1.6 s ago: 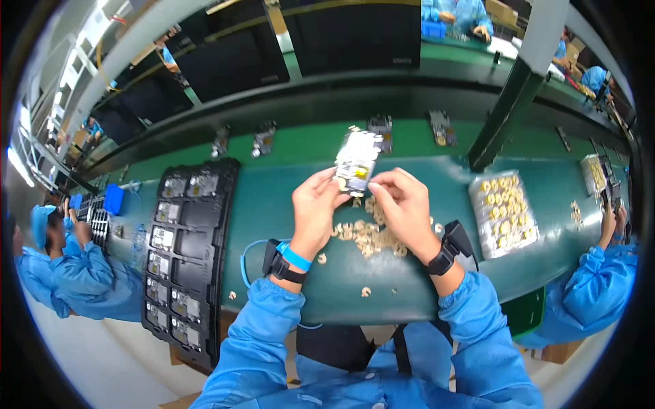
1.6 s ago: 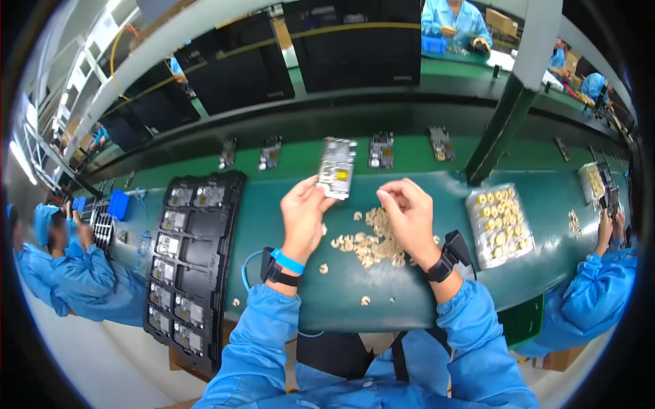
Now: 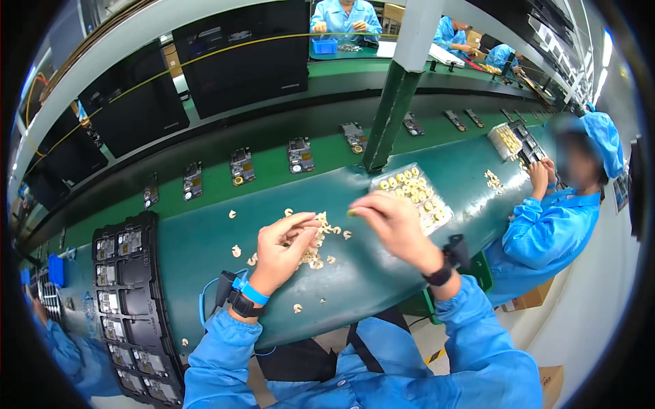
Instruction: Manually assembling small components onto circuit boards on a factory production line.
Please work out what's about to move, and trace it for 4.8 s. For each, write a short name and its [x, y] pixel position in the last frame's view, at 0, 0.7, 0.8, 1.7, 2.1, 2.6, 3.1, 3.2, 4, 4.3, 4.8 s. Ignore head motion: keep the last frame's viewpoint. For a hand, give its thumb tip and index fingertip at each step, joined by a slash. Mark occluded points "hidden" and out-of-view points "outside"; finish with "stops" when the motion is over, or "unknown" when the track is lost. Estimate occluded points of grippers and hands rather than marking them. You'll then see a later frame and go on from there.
dark circuit board with silver shield: [150, 190] [150, 190] [150, 190] [150, 190] [150, 190] [150, 190] [150, 190] [150, 190] [208, 166] [255, 188] [261, 202]
small yellow ring: [352, 213] [280, 204] [280, 204] [264, 193] [283, 201] [280, 203] [283, 201] [281, 202] [281, 208] [280, 210] [282, 214]
left hand: [308, 229]/[311, 220] [274, 203]/[276, 198] [274, 203]/[276, 199] [264, 198]/[269, 192] [276, 205]/[280, 206] [278, 207]/[283, 207] [180, 190]/[174, 190] [179, 189]/[173, 190] [203, 185]/[207, 180] [260, 208]/[268, 196] [268, 207]/[276, 194]
right hand: [361, 212]/[358, 208] [288, 203]/[284, 203] [290, 203]/[286, 203] [295, 214]/[303, 216] [293, 206]/[290, 196] [288, 207]/[288, 201] [290, 200]/[291, 198] [289, 201]/[290, 199] [285, 207]/[285, 207] [286, 209]/[286, 211] [287, 212]/[289, 210]

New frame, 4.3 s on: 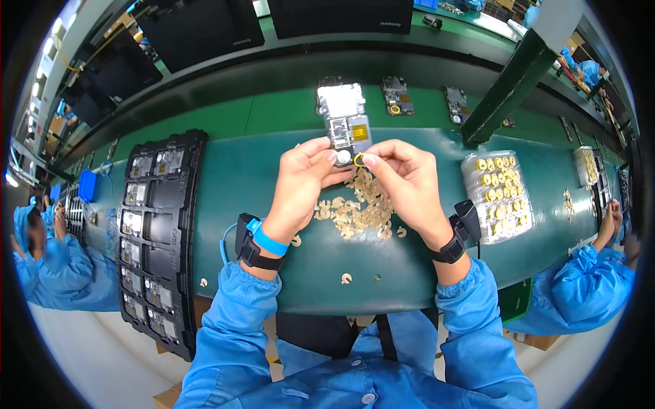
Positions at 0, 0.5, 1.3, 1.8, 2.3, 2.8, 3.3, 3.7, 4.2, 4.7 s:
dark circuit board with silver shield: [345, 123] [356, 140] [360, 143] [360, 146] [360, 147] [358, 149] [347, 124] [349, 126] [311, 86] [342, 87]
small yellow ring: [360, 160] [353, 169] [350, 165] [350, 166] [350, 166] [349, 169] [338, 157] [320, 124] [308, 103] [334, 102]
left hand: [335, 151]/[346, 139] [346, 152]/[358, 140] [349, 158]/[353, 133] [352, 161]/[354, 130] [353, 161]/[355, 131] [349, 160]/[348, 136] [346, 155]/[344, 135] [356, 149]/[357, 138] [304, 131]/[299, 124] [295, 136]/[296, 127]
right hand: [369, 161]/[366, 162] [367, 163]/[369, 162] [364, 163]/[365, 160] [364, 161]/[365, 156] [366, 160]/[366, 156] [366, 164]/[364, 156] [366, 165]/[358, 152] [379, 146]/[383, 148] [325, 92]/[334, 95] [468, 167]/[474, 169]

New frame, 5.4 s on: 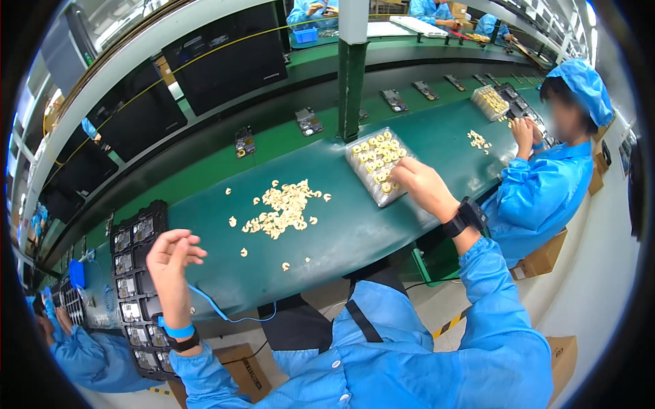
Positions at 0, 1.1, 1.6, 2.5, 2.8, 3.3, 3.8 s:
small yellow ring: hidden [251, 182] [248, 182] [260, 188] [264, 186] [271, 177] [269, 178]
left hand: [187, 238]/[191, 231] [251, 185]/[253, 178] [244, 184]/[253, 183] [254, 188]/[259, 189] [248, 189]/[253, 184] [133, 228]/[133, 222] [139, 229]/[138, 219]
right hand: [398, 180]/[396, 178] [260, 184]/[260, 184] [274, 185]/[278, 185] [268, 189]/[266, 182] [268, 183]/[270, 184] [271, 173]/[274, 178] [268, 177]/[273, 179]

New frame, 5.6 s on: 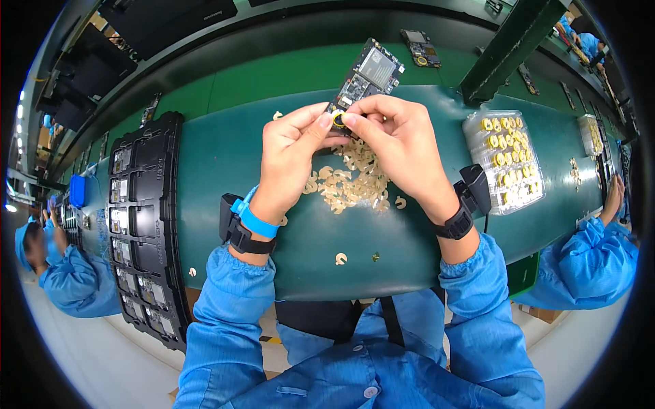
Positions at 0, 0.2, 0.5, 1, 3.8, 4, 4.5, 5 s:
dark circuit board with silver shield: [366, 84] [366, 86] [367, 84] [363, 85] [392, 46] stops
small yellow ring: [339, 120] [339, 119] [339, 117] [333, 119] [388, 64] stops
small yellow ring: hidden hidden hidden hidden [521, 157] [448, 154] [348, 129] [348, 129]
right hand: [352, 119]/[356, 120] [351, 119]/[356, 119] [350, 120]/[356, 119] [348, 119]/[354, 121] [522, 167]/[521, 161] [464, 155]/[461, 152] [364, 135]/[366, 134] [359, 135]/[360, 136]

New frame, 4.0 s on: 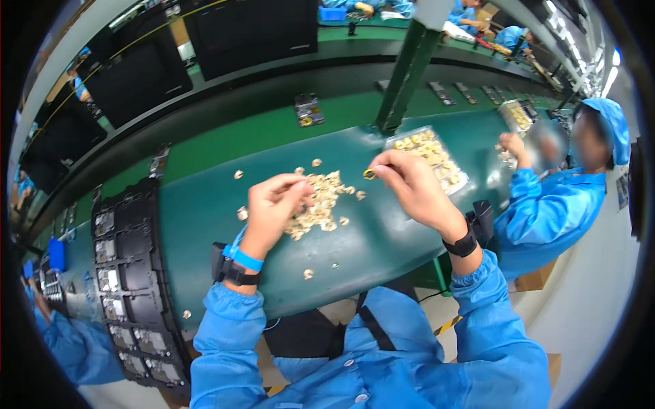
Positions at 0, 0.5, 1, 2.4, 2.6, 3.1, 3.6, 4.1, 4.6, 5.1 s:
dark circuit board with silver shield: [152, 343] [152, 343] [152, 343] [152, 343] [152, 343] [152, 343] [158, 339] [127, 314] [297, 159] [310, 142]
small yellow ring: [369, 174] [293, 173] [293, 173] [299, 173] [313, 168] [325, 148] [317, 155] [316, 153] [327, 125] [333, 137]
left hand: [300, 183]/[306, 180] [284, 171]/[294, 176] [287, 172]/[295, 177] [295, 174]/[300, 176] [306, 170]/[310, 172] [158, 264]/[160, 257] [153, 349]/[150, 330] [137, 327]/[129, 319] [293, 153]/[298, 151] [289, 158]/[301, 156]
right hand: [381, 171]/[380, 169] [306, 175]/[307, 175] [302, 175]/[303, 176] [305, 178]/[302, 170] [317, 170]/[317, 170] [327, 148]/[326, 152] [321, 153]/[321, 155] [323, 158]/[323, 152] [315, 164]/[330, 127] [338, 141]/[337, 138]

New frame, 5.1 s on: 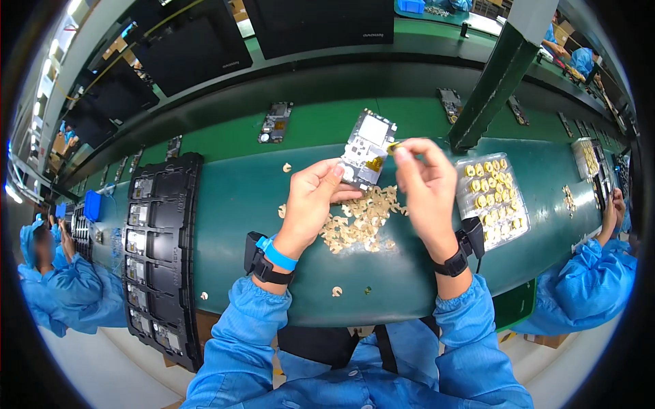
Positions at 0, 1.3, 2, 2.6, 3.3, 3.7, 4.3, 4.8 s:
dark circuit board with silver shield: [367, 149] [376, 157] [379, 159] [381, 160] [380, 161] [366, 146] [318, 104] [323, 111]
small yellow ring: [394, 148] [354, 184] [355, 182] [356, 183] [356, 182] [344, 172] [310, 123] [316, 124]
left hand: [341, 163]/[355, 162] [346, 172]/[357, 172] [350, 175]/[360, 168] [353, 177]/[359, 168] [352, 178]/[355, 168] [344, 170]/[345, 160] [317, 161]/[317, 158] [309, 163]/[312, 163]
right hand: [399, 155]/[399, 151] [364, 182]/[368, 186] [363, 181]/[367, 182] [364, 182]/[369, 185] [365, 182]/[369, 185] [376, 166]/[384, 170] [324, 102]/[333, 111] [347, 109]/[358, 107]

